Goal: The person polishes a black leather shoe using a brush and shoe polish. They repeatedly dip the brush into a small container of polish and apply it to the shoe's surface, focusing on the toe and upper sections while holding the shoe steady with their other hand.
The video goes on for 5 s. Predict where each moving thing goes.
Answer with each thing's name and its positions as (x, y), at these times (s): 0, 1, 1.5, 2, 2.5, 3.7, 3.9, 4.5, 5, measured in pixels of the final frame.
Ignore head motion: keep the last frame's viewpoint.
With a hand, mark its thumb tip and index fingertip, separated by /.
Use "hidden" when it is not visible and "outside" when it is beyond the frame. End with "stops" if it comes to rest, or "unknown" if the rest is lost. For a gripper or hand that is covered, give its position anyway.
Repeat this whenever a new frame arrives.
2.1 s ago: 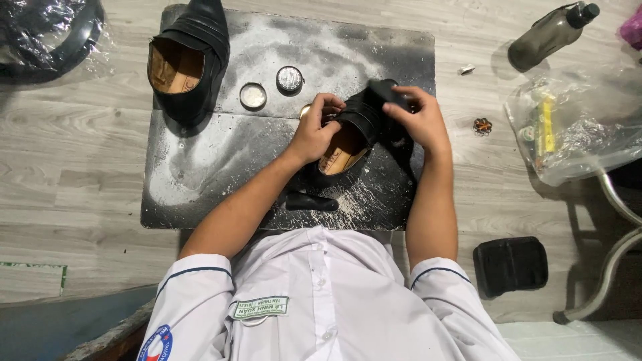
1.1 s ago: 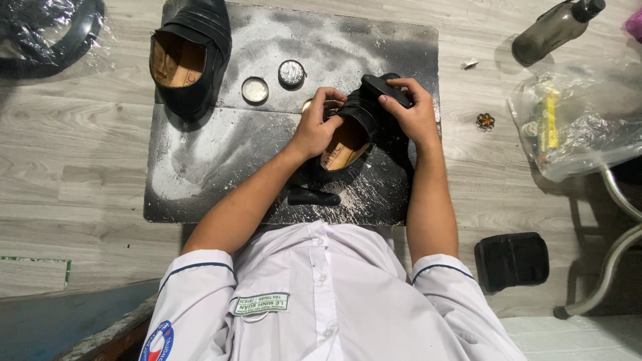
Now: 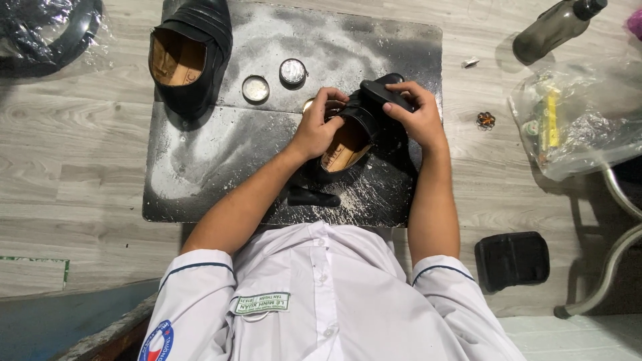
black oval shoe brush: (386, 96) (388, 98) (395, 91) (390, 99) (401, 87) (402, 84) (391, 93) stops
small gold polish tin: (309, 105) (309, 105) (309, 105) (319, 112) (317, 113) (325, 84) (324, 84) (324, 93) (326, 94)
left hand: (341, 120)/(344, 101) (341, 121)/(342, 100) (318, 99)/(325, 78) (320, 123)/(328, 83) (312, 132)/(324, 89) (317, 96)/(323, 68) (312, 85)/(326, 69) (308, 81)/(338, 77) (309, 79)/(340, 81)
right hand: (382, 106)/(387, 87) (388, 112)/(393, 90) (390, 100)/(400, 81) (386, 112)/(390, 86) (392, 95)/(406, 77) (392, 99)/(415, 68) (385, 106)/(394, 82) (384, 97)/(405, 69) (386, 95)/(402, 74)

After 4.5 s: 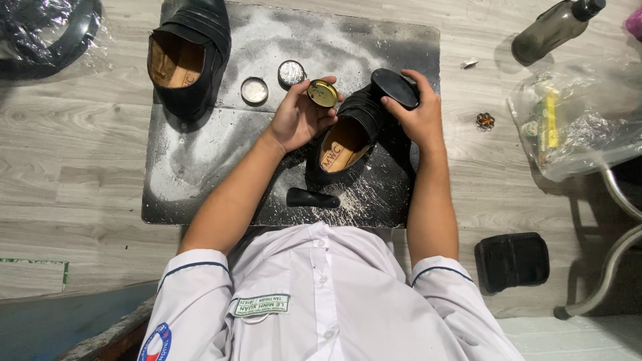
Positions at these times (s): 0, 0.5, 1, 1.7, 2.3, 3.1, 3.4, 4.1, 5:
black oval shoe brush: (394, 88) (394, 92) (402, 85) (358, 88) (353, 96) stops
left hand: (306, 81)/(336, 78) (307, 80)/(338, 82) (309, 81)/(334, 72) (315, 84)/(332, 70) (317, 93)/(332, 68) stops
right hand: (382, 98)/(403, 69) (384, 96)/(400, 74) (388, 92)/(418, 76) (347, 103)/(379, 64) (345, 111)/(371, 73) (340, 110)/(367, 74) (344, 109)/(374, 71) (342, 112)/(368, 75) (345, 112)/(369, 73)

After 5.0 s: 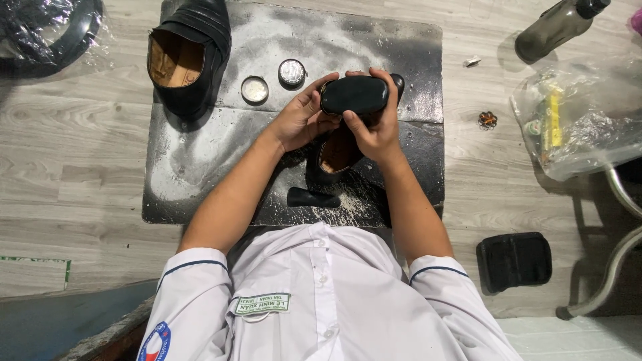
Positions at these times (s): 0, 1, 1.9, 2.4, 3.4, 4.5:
black oval shoe brush: (355, 95) (358, 94) (353, 98) (370, 87) stops
right hand: (345, 111)/(370, 72) (347, 108)/(372, 71) (340, 111)/(358, 75) (363, 99)/(389, 67) (362, 94)/(389, 66) (360, 94)/(388, 64)

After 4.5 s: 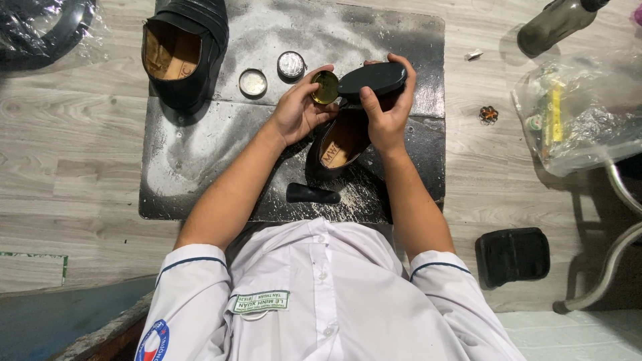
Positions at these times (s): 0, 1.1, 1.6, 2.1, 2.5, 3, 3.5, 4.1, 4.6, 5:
black oval shoe brush: (372, 79) (370, 81) (369, 81) (360, 81) (353, 85) (352, 86) (351, 87) (353, 84) (354, 84) (364, 76)
right hand: (362, 89)/(390, 58) (360, 89)/(388, 59) (359, 89)/(387, 59) (346, 94)/(375, 57) (341, 100)/(362, 61) (341, 103)/(359, 63) (340, 106)/(356, 66) (341, 98)/(360, 61) (342, 99)/(359, 62) (361, 91)/(377, 54)

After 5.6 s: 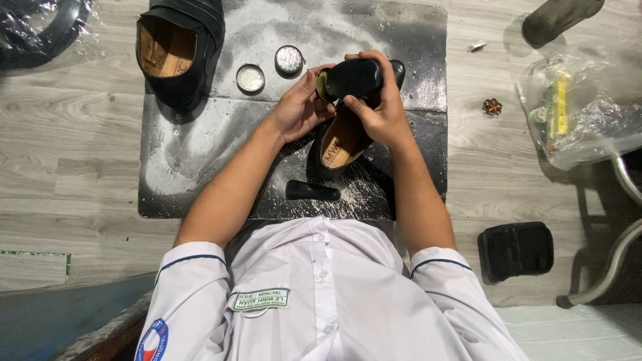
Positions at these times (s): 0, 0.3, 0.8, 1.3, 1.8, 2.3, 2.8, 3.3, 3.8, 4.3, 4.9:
right hand: (342, 96)/(360, 56) (339, 103)/(352, 60) (337, 102)/(350, 60) (337, 99)/(353, 59) (356, 86)/(373, 47) (348, 91)/(365, 52) (343, 98)/(359, 58) (348, 96)/(365, 55) (345, 99)/(360, 58) (343, 102)/(355, 63) (347, 105)/(352, 69)

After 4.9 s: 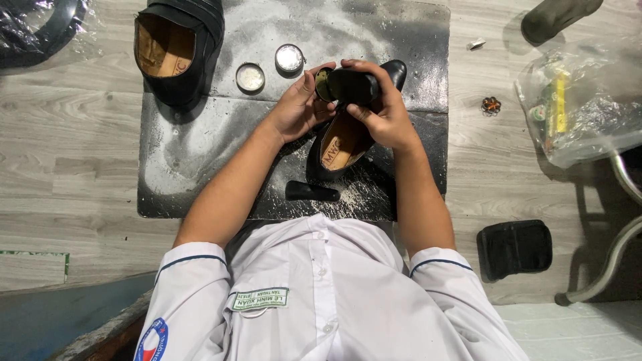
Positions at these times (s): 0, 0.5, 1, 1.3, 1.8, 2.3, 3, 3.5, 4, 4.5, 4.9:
right hand: (347, 104)/(353, 68) (350, 101)/(359, 60) (348, 103)/(362, 56) (346, 105)/(360, 57) (352, 99)/(368, 54) (348, 100)/(361, 54) (344, 101)/(356, 61) (346, 101)/(356, 65) (347, 98)/(363, 58) stops

